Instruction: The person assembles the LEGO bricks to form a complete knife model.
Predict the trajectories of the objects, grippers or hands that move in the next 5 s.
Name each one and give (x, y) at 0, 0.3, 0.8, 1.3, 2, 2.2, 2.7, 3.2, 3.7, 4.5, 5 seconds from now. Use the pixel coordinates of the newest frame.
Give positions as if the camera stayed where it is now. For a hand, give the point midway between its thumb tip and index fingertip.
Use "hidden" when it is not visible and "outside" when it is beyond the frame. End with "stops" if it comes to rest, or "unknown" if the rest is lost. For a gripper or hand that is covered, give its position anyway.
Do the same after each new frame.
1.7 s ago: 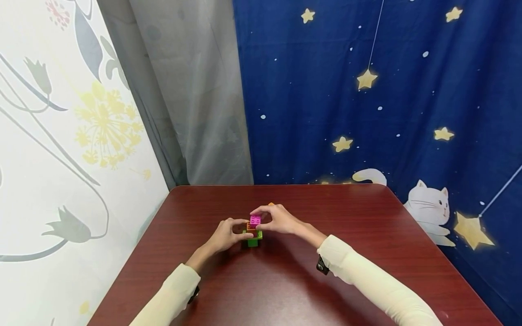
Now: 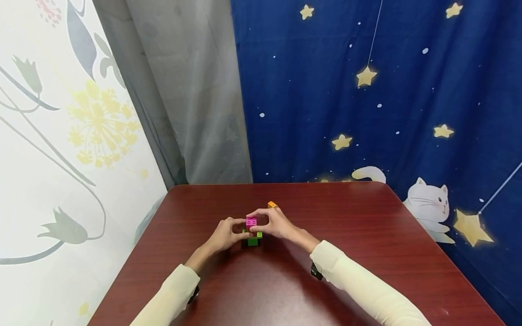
right hand: (244, 224) (243, 225) (243, 225) (244, 220) (245, 222) (247, 223) (256, 215) (267, 209) (271, 204) (268, 210) (270, 216)

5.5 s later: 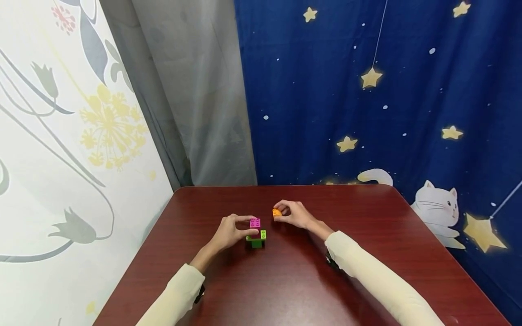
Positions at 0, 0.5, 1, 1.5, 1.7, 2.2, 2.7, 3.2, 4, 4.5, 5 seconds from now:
orange curved LEGO brick: (277, 214) (276, 211) (267, 213) (259, 214) (256, 215) stops
right hand: (270, 215) (269, 212) (260, 215) (252, 216) stops

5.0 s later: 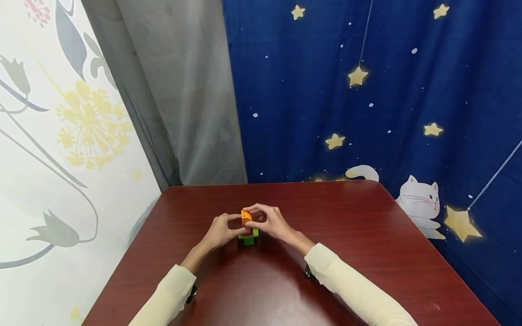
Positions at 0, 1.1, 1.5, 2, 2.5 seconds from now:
magenta LEGO brick: (246, 225) (258, 223) (271, 217) (278, 212) (280, 208)
orange curved LEGO brick: (246, 216) (257, 214) (270, 208) (278, 204) (279, 201)
green LEGO knife handle assembly: (249, 236) (259, 239) (270, 236) (279, 232) (280, 227)
left hand: (243, 225) (250, 229) (261, 223) (270, 219) (271, 216)
right hand: (240, 218) (252, 216) (267, 214) (275, 211) (277, 208)

